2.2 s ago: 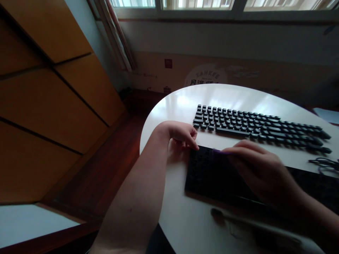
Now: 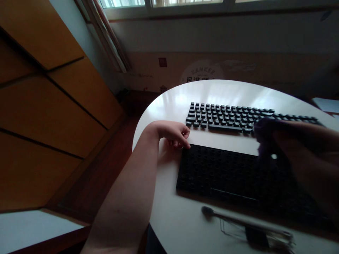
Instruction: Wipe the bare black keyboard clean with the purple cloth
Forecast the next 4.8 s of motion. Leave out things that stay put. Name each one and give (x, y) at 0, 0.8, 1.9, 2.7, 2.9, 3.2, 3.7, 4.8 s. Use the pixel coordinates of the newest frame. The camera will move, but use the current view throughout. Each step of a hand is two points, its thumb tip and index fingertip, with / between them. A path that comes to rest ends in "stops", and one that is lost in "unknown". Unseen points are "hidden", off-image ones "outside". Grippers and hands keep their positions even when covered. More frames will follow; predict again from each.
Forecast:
purple cloth: hidden (208, 165) (255, 152) (221, 166) (217, 168) (217, 169) (217, 170) (311, 138)
left hand: (190, 151)/(183, 140) (190, 151)/(183, 140) (191, 150)/(183, 138) (205, 146)/(194, 138) (212, 154)/(205, 144) (210, 156)/(204, 146) (211, 159)/(205, 148) (213, 156)/(207, 148)

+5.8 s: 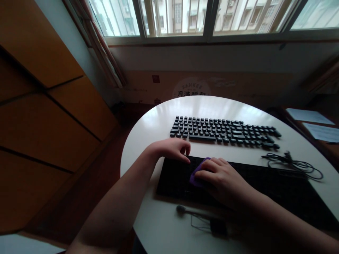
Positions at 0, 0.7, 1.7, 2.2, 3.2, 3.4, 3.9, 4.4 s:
purple cloth: (198, 174) (196, 174) (198, 176) (230, 158) (205, 174) (205, 174) (236, 156) (212, 172)
right hand: (201, 182)/(194, 178) (200, 181)/(191, 184) (201, 182)/(193, 182) (229, 157)/(226, 153) (208, 185)/(200, 186) (209, 186)/(201, 186) (231, 156)/(227, 151) (215, 186)/(207, 181)

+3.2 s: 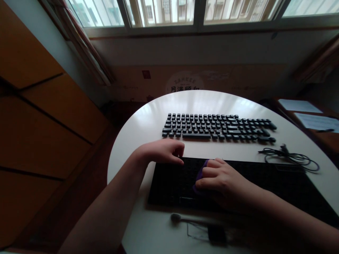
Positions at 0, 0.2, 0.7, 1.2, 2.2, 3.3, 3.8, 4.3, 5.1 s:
purple cloth: (200, 177) (200, 177) (233, 157) (208, 174) (235, 163) (211, 182) (210, 182) (233, 167) (221, 180)
left hand: (182, 165)/(179, 159) (181, 165)/(178, 159) (182, 164)/(178, 159) (182, 164)/(178, 159) (183, 163)/(179, 158) (207, 163)/(202, 159) (207, 163)/(201, 159) (207, 163)/(202, 159) (217, 167)/(202, 160)
right hand: (204, 189)/(196, 191) (205, 190)/(196, 192) (227, 157)/(223, 151) (211, 189)/(203, 185) (243, 162)/(238, 157) (217, 185)/(212, 190) (217, 186)/(214, 192) (238, 165)/(231, 165) (225, 186)/(220, 183)

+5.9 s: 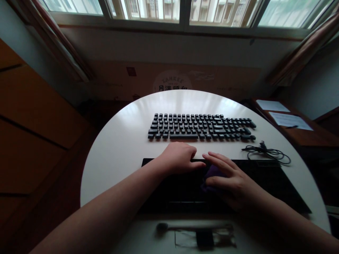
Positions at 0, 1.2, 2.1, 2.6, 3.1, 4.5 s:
purple cloth: (212, 177) (216, 182) (215, 188) (280, 156) (226, 184) (225, 176)
right hand: (213, 186)/(205, 187) (221, 187)/(214, 186) (223, 191)/(215, 194) (278, 158)/(278, 153) (232, 189)/(226, 187) (220, 185)/(217, 184)

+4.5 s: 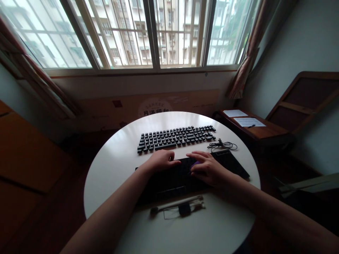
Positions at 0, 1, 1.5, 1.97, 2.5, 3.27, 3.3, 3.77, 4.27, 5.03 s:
purple cloth: (195, 167) (201, 166) (214, 162) (233, 173) (261, 188) (166, 198) (163, 195) (134, 170) (131, 196) (201, 177)
left hand: (180, 163)/(172, 162) (180, 163)/(172, 163) (180, 163)/(172, 163) (178, 162)/(171, 162) (175, 162)/(171, 162) (140, 169)/(139, 168) (139, 170)/(140, 168) (135, 171)/(141, 170) (144, 171)/(145, 168) (144, 171)/(145, 168)
right hand: (193, 174)/(192, 174) (203, 172)/(200, 172) (225, 154)/(221, 154) unknown

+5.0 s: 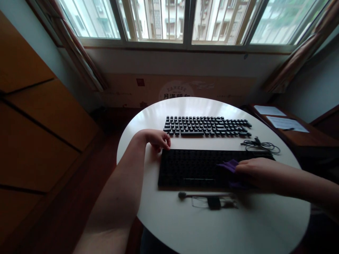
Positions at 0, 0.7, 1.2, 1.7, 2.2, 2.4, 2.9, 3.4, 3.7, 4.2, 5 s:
purple cloth: (231, 171) (214, 169) (201, 166) (255, 160) (290, 161) (285, 160) (283, 139) (264, 146) (270, 150) (283, 148) (328, 192)
bare black keyboard: (218, 168) (218, 168) (218, 168) (218, 168) (218, 168) (218, 168) (218, 168) (218, 168) (222, 168) (226, 161) (237, 171)
left hand: (169, 151)/(169, 149) (169, 151)/(167, 147) (190, 154)/(186, 150) (186, 159)/(185, 149) (181, 152)/(175, 142) (176, 153)/(166, 140) (177, 160)/(167, 147) (177, 160)/(167, 153) (177, 160)/(168, 153) (179, 153)/(171, 139) (162, 168)/(167, 162)

